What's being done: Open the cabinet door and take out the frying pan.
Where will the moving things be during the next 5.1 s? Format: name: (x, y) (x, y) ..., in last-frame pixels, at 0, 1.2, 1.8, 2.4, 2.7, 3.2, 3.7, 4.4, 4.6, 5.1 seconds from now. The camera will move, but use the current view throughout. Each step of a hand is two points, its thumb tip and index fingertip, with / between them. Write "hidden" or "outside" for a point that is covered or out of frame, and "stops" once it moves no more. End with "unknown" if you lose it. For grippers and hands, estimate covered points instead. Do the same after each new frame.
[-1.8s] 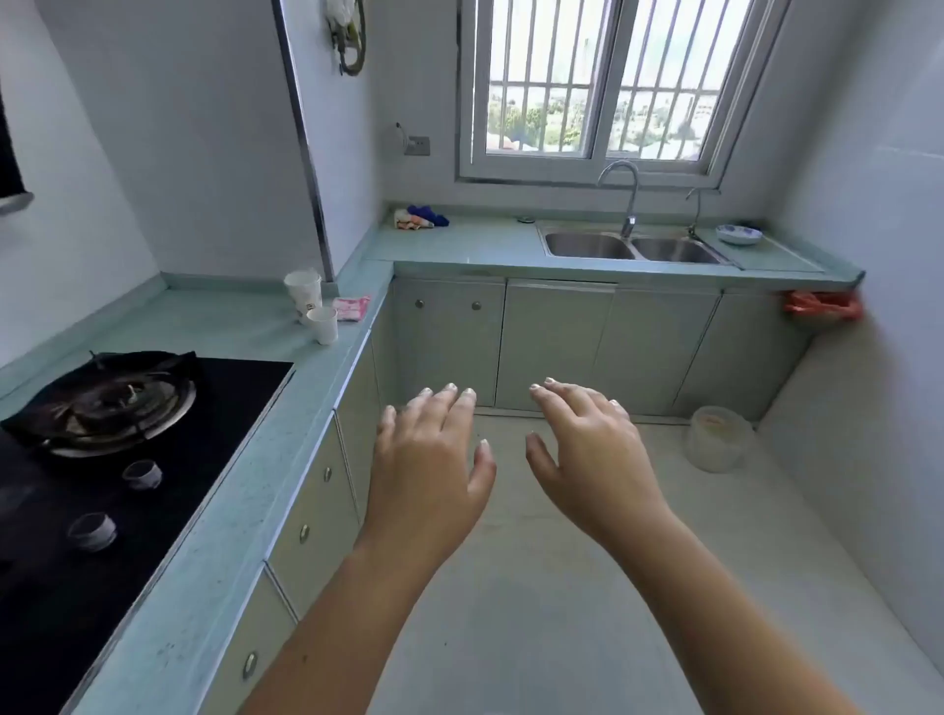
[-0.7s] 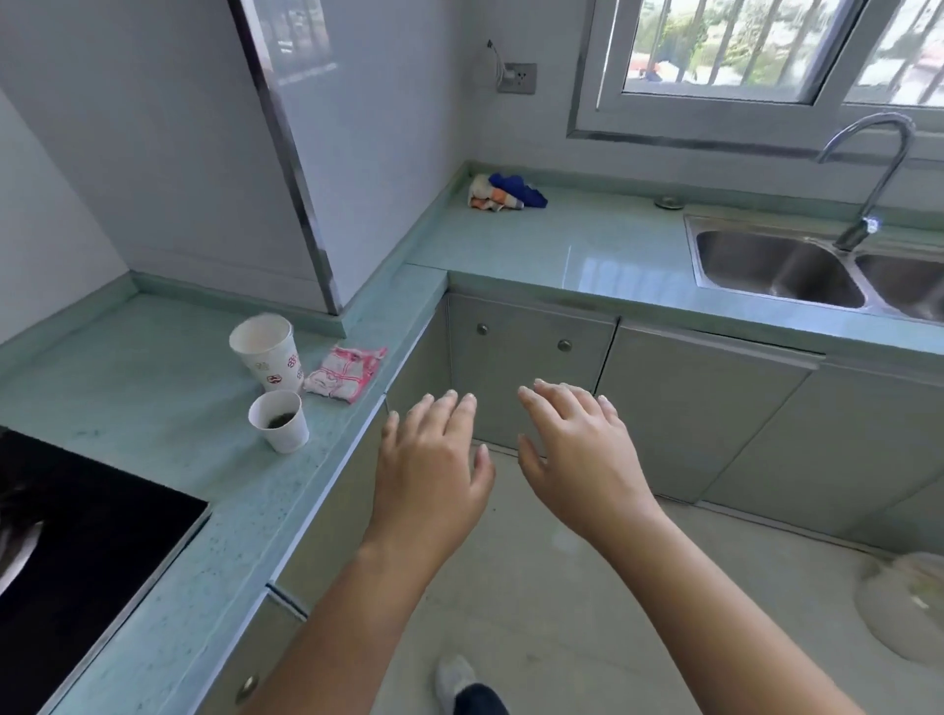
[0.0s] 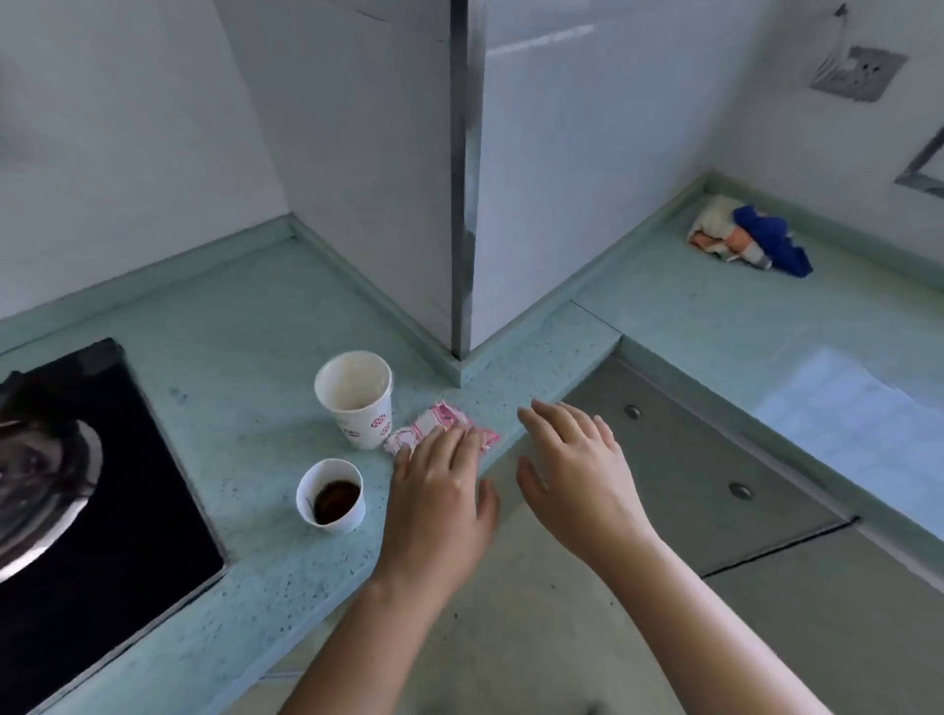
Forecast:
olive green cabinet door: (313, 643) (313, 643) (382, 591) (390, 614) (377, 641) (355, 689) outside outside (344, 694) (344, 694)
left hand: (477, 494)/(475, 445) (471, 512)/(450, 498) (480, 491)/(466, 488) (536, 583)/(504, 564) (552, 631)/(526, 618) outside outside outside outside (437, 661)/(400, 657)
right hand: (525, 481)/(527, 431) (520, 515)/(509, 489) (516, 507)/(504, 478) (545, 588)/(519, 549) (565, 621)/(537, 580) outside outside outside outside (463, 621)/(436, 594)

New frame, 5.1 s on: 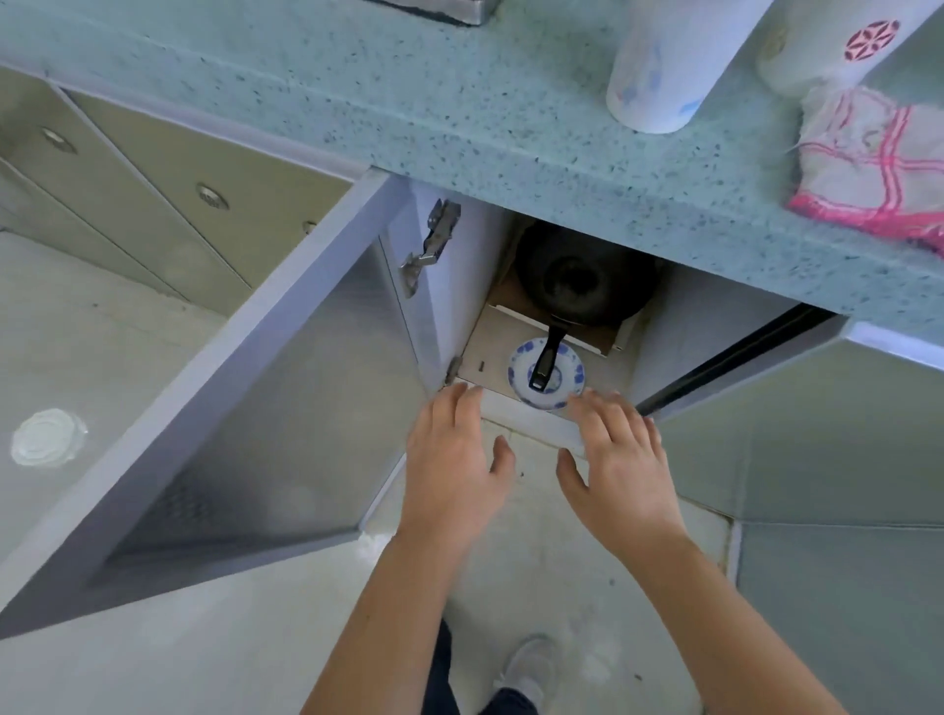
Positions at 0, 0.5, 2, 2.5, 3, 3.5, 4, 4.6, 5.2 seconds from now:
black frying pan: (586, 276) (586, 276) (576, 289) (575, 289) (570, 293) (572, 298) (563, 316) (546, 381) (480, 566)
left hand: (499, 431)/(479, 379) (525, 371)/(519, 339) (557, 361)/(542, 354) (554, 369)/(554, 367) (550, 376)/(549, 371) (549, 389)/(545, 384) (547, 440)/(547, 443) (541, 555)/(538, 560) outside
right hand: (562, 449)/(570, 393) (551, 386)/(562, 356) (548, 334)/(541, 342) (545, 331)/(539, 343) (537, 345)/(535, 353) (535, 360)/(534, 363) (527, 405)/(525, 414) (506, 505)/(503, 524) outside

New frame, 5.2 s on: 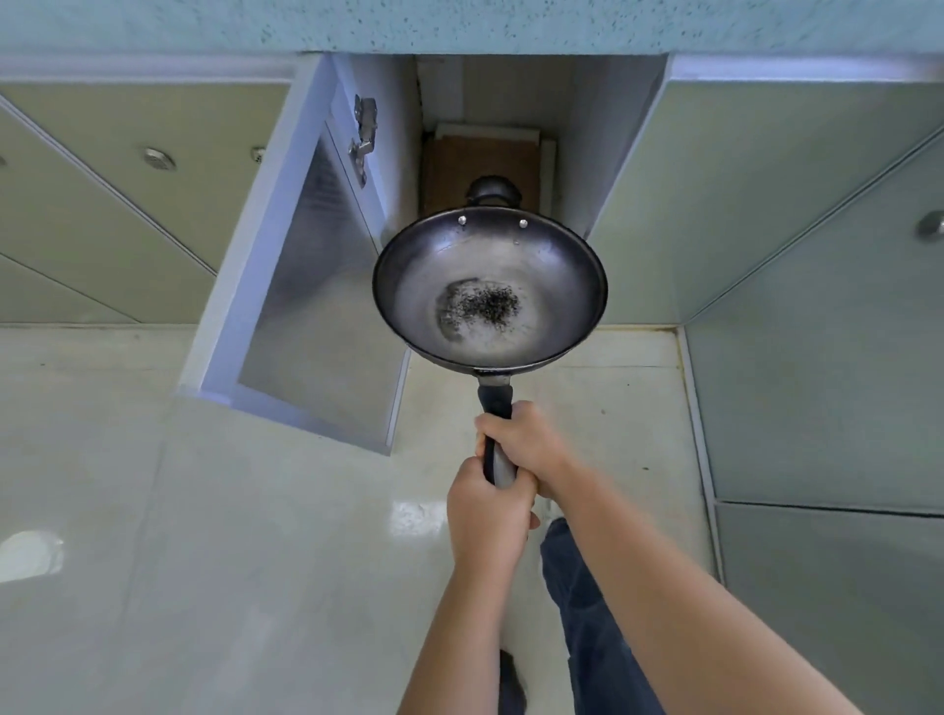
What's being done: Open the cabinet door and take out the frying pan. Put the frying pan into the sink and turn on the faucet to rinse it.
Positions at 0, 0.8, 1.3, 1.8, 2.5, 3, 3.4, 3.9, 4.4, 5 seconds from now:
black frying pan: (490, 290) (865, 342) outside hidden hidden outside outside outside stops
left hand: (520, 460)/(519, 474) outside unknown
right hand: (482, 430)/(481, 448) (778, 661)/outside outside unknown

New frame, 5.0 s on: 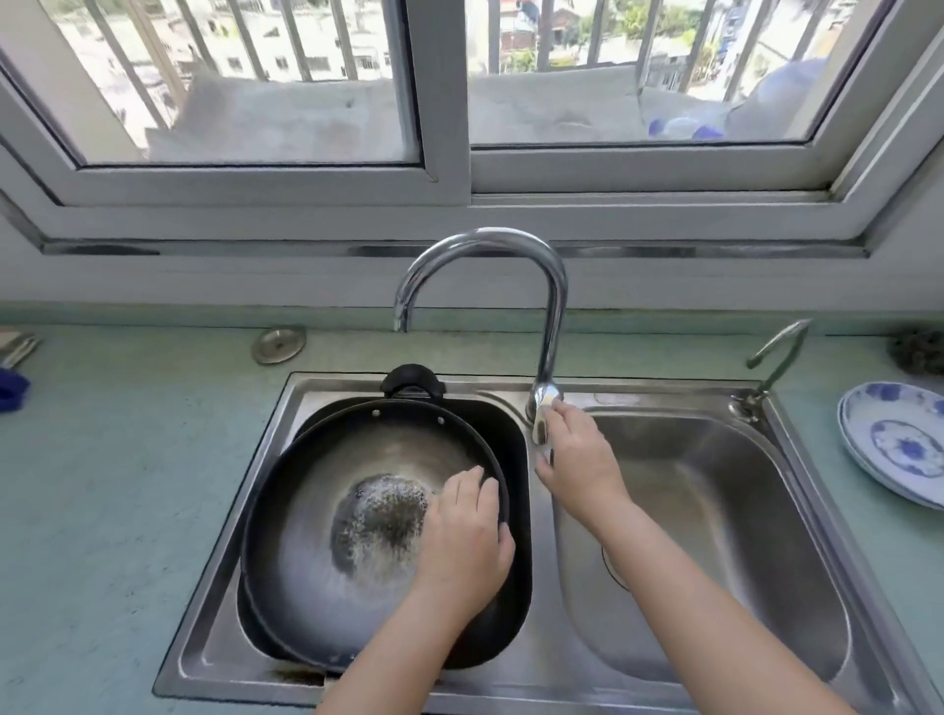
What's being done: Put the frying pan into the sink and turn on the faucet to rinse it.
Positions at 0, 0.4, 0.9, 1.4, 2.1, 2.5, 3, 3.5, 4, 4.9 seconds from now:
left hand: (499, 563)/(490, 510) (500, 518)/(490, 467) (490, 520)/(478, 471) (410, 624)/(396, 571) outside outside outside outside outside outside
right hand: (541, 449)/(543, 405) (552, 467)/(545, 428) (539, 425)/(539, 397) (509, 558)/(519, 505) outside outside outside outside outside outside

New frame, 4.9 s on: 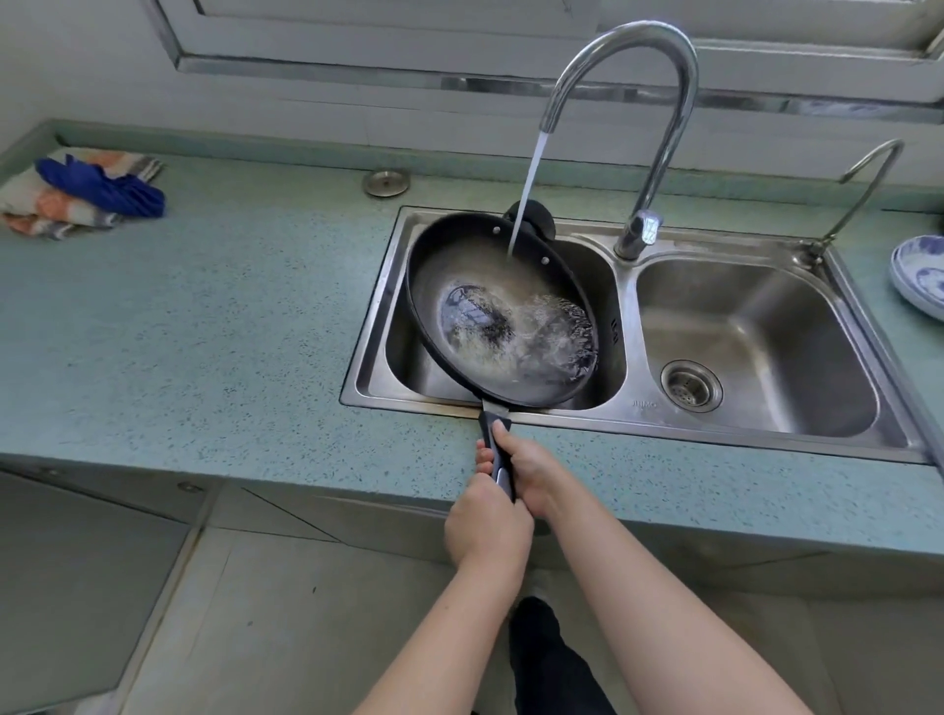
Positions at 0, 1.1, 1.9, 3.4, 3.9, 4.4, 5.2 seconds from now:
black frying pan: (501, 310) (517, 301) (524, 292) (504, 296) (521, 263) (515, 266) (512, 263)
left hand: (506, 487)/(491, 489) (481, 502)/(480, 489) (470, 494)/(477, 484) (487, 494)/(493, 503) (512, 461)/(512, 464) (504, 453)/(501, 454) (506, 452)/(503, 454)
right hand: (491, 421)/(479, 445) (467, 425)/(467, 436) (474, 413)/(469, 430) (466, 422)/(477, 425) (488, 391)/(499, 390) (478, 382)/(488, 385) (479, 380)/(486, 385)

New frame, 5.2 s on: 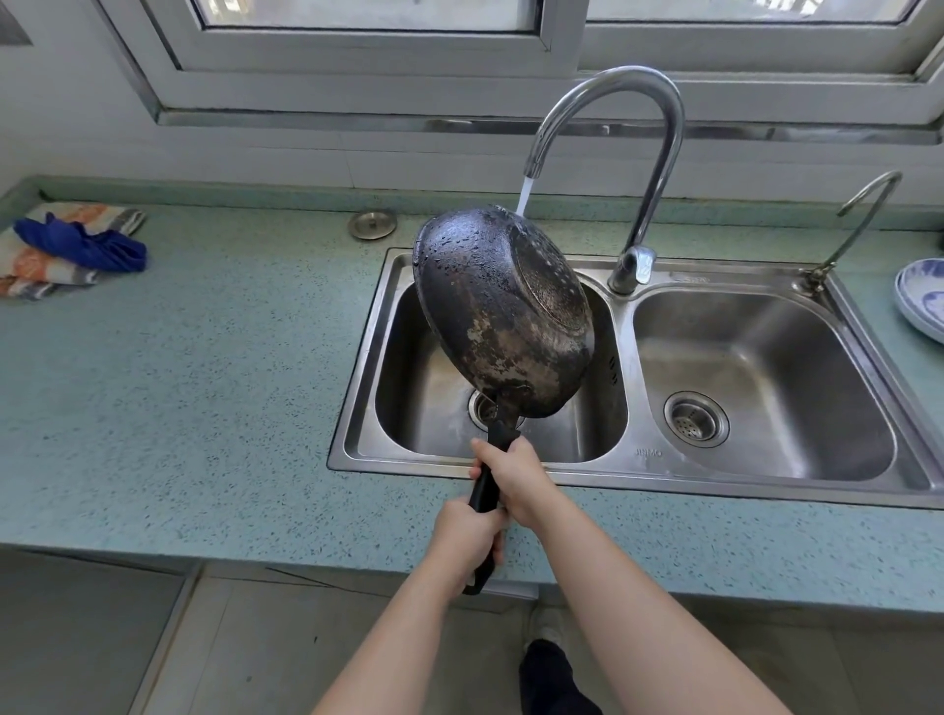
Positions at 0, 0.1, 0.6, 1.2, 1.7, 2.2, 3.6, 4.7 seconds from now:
black frying pan: (503, 310) (504, 310) (502, 311) (503, 311) (496, 307) (501, 317) (488, 308) (484, 292)
left hand: (504, 517)/(501, 522) (504, 517)/(501, 522) (502, 519)/(500, 521) (494, 515)/(496, 525) (457, 513)/(461, 523) (489, 515)/(489, 511) (501, 532)/(500, 529) (461, 521)/(462, 533)
right hand: (472, 439)/(481, 444) (473, 440)/(481, 445) (471, 440)/(481, 444) (469, 448)/(480, 447) (441, 452)/(453, 457) (462, 445)/(467, 452) (459, 451)/(466, 450) (435, 443)/(439, 450)

